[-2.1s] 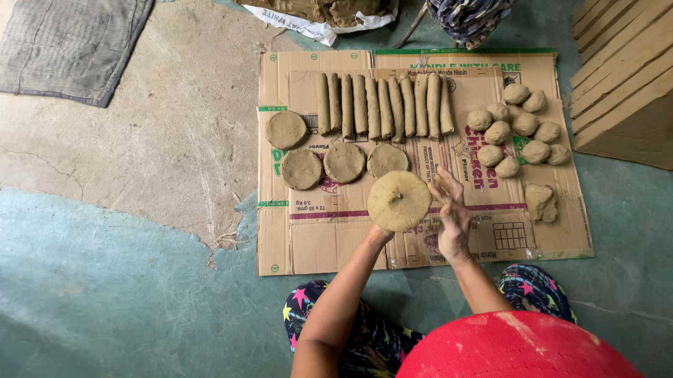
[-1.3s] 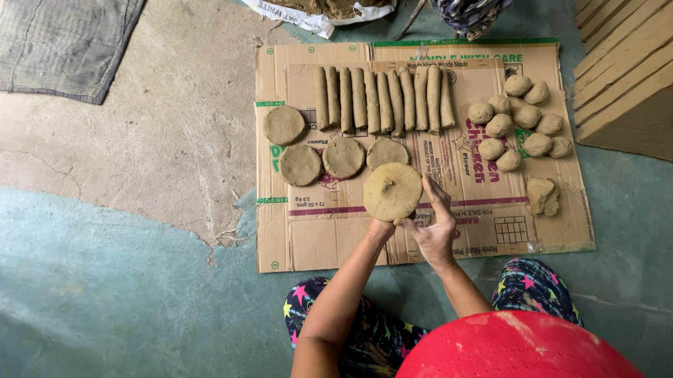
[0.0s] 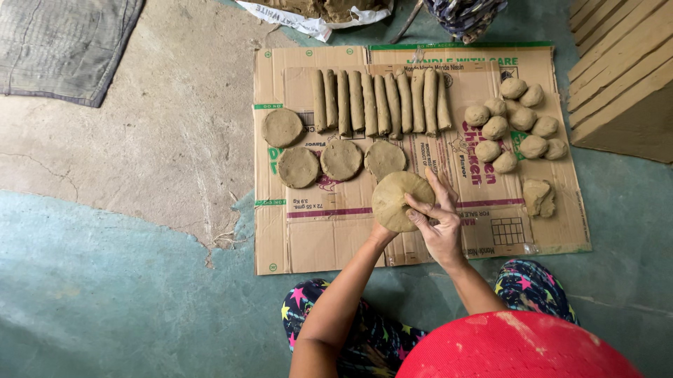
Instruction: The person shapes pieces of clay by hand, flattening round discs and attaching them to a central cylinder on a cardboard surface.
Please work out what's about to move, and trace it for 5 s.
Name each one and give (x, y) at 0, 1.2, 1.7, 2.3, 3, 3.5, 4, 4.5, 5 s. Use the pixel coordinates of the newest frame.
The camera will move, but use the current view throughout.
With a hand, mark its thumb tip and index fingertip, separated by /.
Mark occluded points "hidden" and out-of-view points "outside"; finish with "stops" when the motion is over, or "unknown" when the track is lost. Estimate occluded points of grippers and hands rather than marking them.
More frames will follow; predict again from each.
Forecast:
mushroom-shaped clay piece (disc on a cylinder stem): (403, 201) (400, 200) (399, 200) (398, 200) (400, 200) (399, 202) (394, 202) (380, 191) (380, 194)
left hand: (415, 211)/(410, 191) (407, 201)/(404, 192) (412, 204)/(404, 192) (408, 203)/(401, 194) (414, 209)/(401, 187) (411, 205)/(406, 191) (409, 208)/(399, 186) (381, 189)/(386, 184) (385, 193)/(389, 184)
right hand: (406, 213)/(406, 197) (390, 224)/(409, 185) (396, 213)/(408, 187) (395, 205)/(413, 185) (396, 218)/(400, 194) (398, 229)/(397, 206) (405, 247)/(396, 219) (403, 226)/(421, 194) (380, 221)/(413, 181)

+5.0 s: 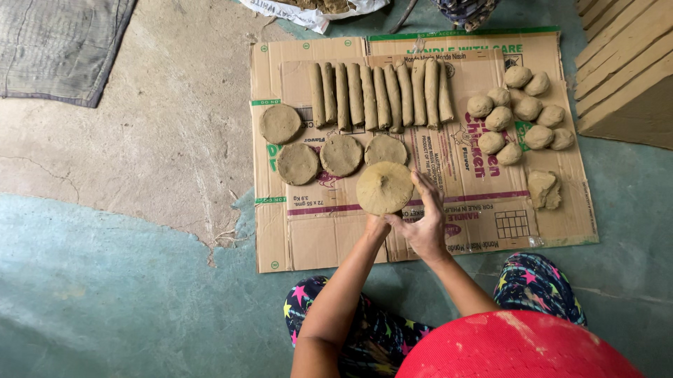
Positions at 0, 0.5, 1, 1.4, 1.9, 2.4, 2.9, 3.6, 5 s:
mushroom-shaped clay piece (disc on a cylinder stem): (385, 188) (397, 193) (419, 202) (388, 200) (395, 195) (393, 198) (391, 197) (396, 208) (383, 197)
left hand: (390, 187)/(394, 178) (406, 201)/(402, 178) (369, 181)/(364, 158) (396, 185)/(394, 160) (402, 198)/(401, 180) (403, 204)/(397, 183) (400, 205)/(391, 180) (408, 216)/(400, 188) (403, 209)/(396, 182)
right hand: (384, 217)/(417, 175) (404, 227)/(398, 179) (399, 214)/(394, 184) (392, 210)/(390, 187) (396, 212)/(403, 189) (407, 208)/(401, 195) (401, 238)/(399, 228) (440, 171)/(405, 163) (417, 200)/(419, 183)

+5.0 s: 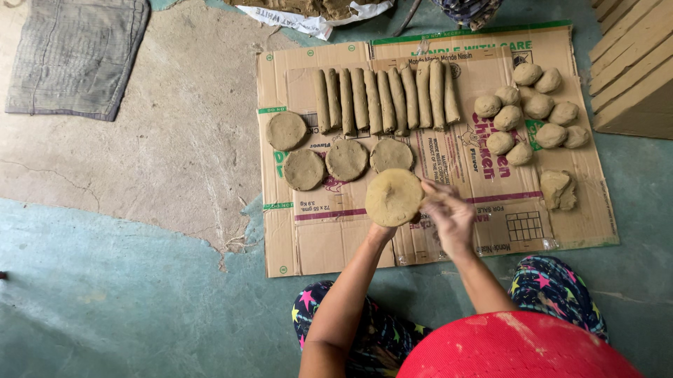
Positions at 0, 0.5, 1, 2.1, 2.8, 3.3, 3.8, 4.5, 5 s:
mushroom-shaped clay piece (disc on a cylinder stem): (394, 197) (410, 209) (410, 209) (401, 204) (397, 202) (402, 204) (408, 204) (418, 228) (452, 268)
left hand: (415, 208)/(407, 182) (423, 221)/(422, 194) (423, 219)/(421, 195) (417, 206)/(414, 194) (414, 204)/(410, 194) (415, 212)/(408, 192) (418, 211)/(410, 191) (420, 226)/(418, 201) (445, 250)/(450, 227)
right hand: (425, 200)/(427, 183) (418, 238)/(410, 195) (413, 236)/(415, 199) (404, 201)/(406, 184) (394, 197)/(401, 188) (399, 222)/(405, 184) (408, 216)/(409, 200) (443, 274)/(433, 248) (498, 330)/(474, 287)

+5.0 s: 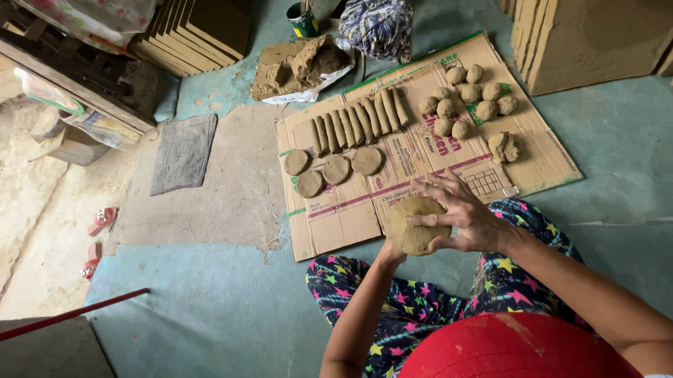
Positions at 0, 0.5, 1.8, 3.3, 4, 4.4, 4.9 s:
mushroom-shaped clay piece (disc on a cylinder stem): (415, 225) (407, 215) (417, 239) (410, 216) (431, 237) (434, 249) (436, 253)
left hand: (422, 220)/(430, 204) (404, 204)/(418, 199) (437, 253)/(434, 224) (410, 207)/(418, 201) (422, 231)/(439, 235) (428, 243)/(445, 249) (432, 247)/(447, 252)
right hand: (432, 250)/(413, 224) (431, 244)/(442, 188) (430, 269)/(415, 225) (427, 250)/(430, 219) (436, 221)/(435, 190) (441, 226)/(429, 203) (440, 230)/(421, 213)

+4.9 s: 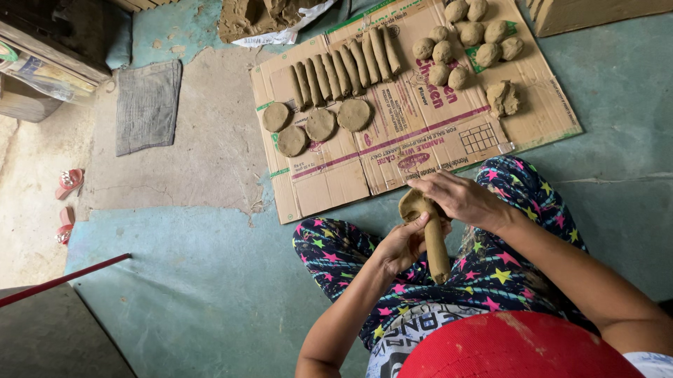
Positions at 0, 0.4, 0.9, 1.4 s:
right hand: (432, 195)/(411, 179) (431, 185)/(422, 164) (432, 192)/(428, 171) (439, 186)/(438, 160)

